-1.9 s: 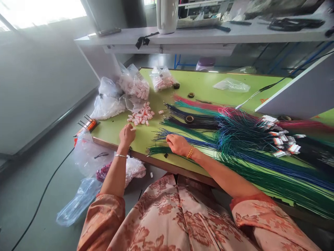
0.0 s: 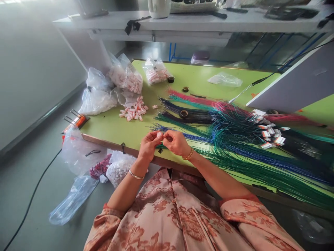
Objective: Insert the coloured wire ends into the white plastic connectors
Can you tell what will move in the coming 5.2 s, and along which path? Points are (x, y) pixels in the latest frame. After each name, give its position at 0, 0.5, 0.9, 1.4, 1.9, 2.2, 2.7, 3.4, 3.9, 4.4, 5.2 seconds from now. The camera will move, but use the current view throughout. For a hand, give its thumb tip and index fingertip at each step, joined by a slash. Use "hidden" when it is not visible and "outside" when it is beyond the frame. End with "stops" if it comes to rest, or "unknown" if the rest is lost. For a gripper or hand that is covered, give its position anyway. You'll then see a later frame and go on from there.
green wire: (209, 154) (210, 156) (201, 152) hidden hidden hidden hidden hidden hidden hidden hidden
dark green wire: hidden hidden hidden hidden hidden hidden hidden hidden hidden (208, 130) (209, 139)
right hand: (163, 140)/(163, 141) (163, 144)/(164, 146) (171, 125)/(170, 126) (161, 126)/(160, 126) (162, 131)/(163, 132) (168, 137)/(168, 138) (168, 137)/(170, 140) (169, 130)/(168, 133) (173, 118)/(172, 120) (167, 116)/(166, 117) (167, 130)/(168, 131)

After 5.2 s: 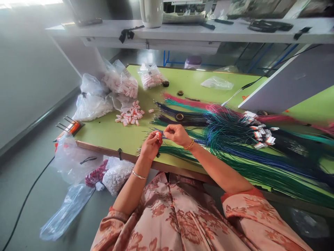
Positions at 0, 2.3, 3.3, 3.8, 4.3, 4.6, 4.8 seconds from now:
white plastic connector: (158, 134) hidden (163, 136) (164, 136) (163, 131) stops
black wire: hidden hidden hidden (202, 122) (204, 132) (206, 136) (207, 137)

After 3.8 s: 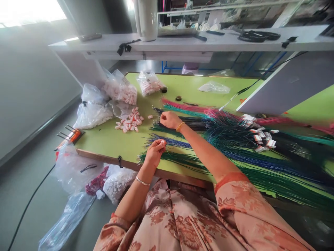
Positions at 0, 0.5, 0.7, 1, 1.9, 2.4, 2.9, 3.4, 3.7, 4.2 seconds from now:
black tape roll: (179, 122) (179, 122) (179, 122) (179, 122) (179, 122) (178, 121) (182, 103) (185, 107) stops
black wire: (201, 127) (203, 138) (205, 141) (206, 143) (206, 145) hidden hidden hidden hidden hidden
right hand: (162, 121)/(162, 122) (168, 137)/(169, 137) (170, 140)/(171, 141) (172, 140)/(172, 141) (169, 141)/(171, 144) (178, 125)/(179, 124) (183, 106)/(183, 106) (174, 119)/(174, 120) stops

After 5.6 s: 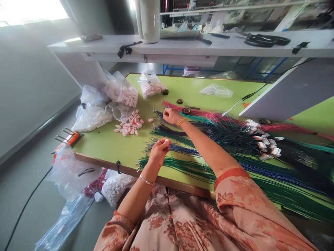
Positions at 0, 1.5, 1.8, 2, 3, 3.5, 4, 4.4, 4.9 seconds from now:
white plastic connector: (167, 142) (167, 135) (168, 135) (169, 134) (167, 132) stops
dark blue wire: (201, 124) (207, 140) (207, 141) (208, 141) hidden hidden hidden hidden hidden
teal wire: hidden hidden hidden hidden hidden (202, 116) (199, 117) (205, 130) (206, 135)
left hand: (169, 140)/(167, 140) (171, 134)/(168, 134) (171, 135)/(168, 135) (172, 133)/(168, 134) (169, 132)/(167, 131) stops
right hand: (166, 117)/(165, 117) (172, 137)/(173, 138) (171, 138)/(171, 139) (171, 136)/(173, 139) (176, 116)/(175, 117) (168, 111)/(167, 111) (157, 109)/(157, 111) (171, 128)/(172, 129) (172, 133)/(173, 134)

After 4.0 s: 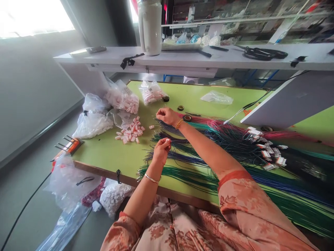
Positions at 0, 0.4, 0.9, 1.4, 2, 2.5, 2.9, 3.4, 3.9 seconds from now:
teal wire: (201, 125) (207, 138) (208, 144) (207, 146) (208, 147) hidden hidden hidden hidden
right hand: (158, 117)/(158, 119) (173, 136)/(173, 137) (173, 141)/(174, 142) (172, 143)/(174, 144) (173, 142)/(173, 144) (191, 120)/(189, 122) (187, 121)/(186, 122) (193, 115)/(194, 117) (191, 110)/(192, 112)

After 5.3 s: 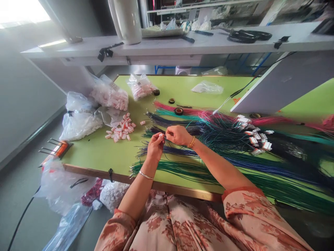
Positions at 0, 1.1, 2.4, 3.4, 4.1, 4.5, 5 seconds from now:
white plastic connector: (161, 135) (165, 136) (164, 129) stops
teal wire: (199, 135) (203, 138) (182, 120) (182, 120) hidden hidden hidden
pink wire: hidden hidden hidden (200, 110) (197, 110) (202, 122) (202, 125)
left hand: (163, 135)/(161, 134) (169, 135)/(164, 134) (166, 127)/(164, 129) stops
right hand: (167, 136)/(168, 138) (168, 136)/(168, 138) (173, 107)/(172, 107) (177, 104)/(175, 103) (158, 107)/(158, 108) (169, 128)/(169, 128) (170, 130)/(170, 130)

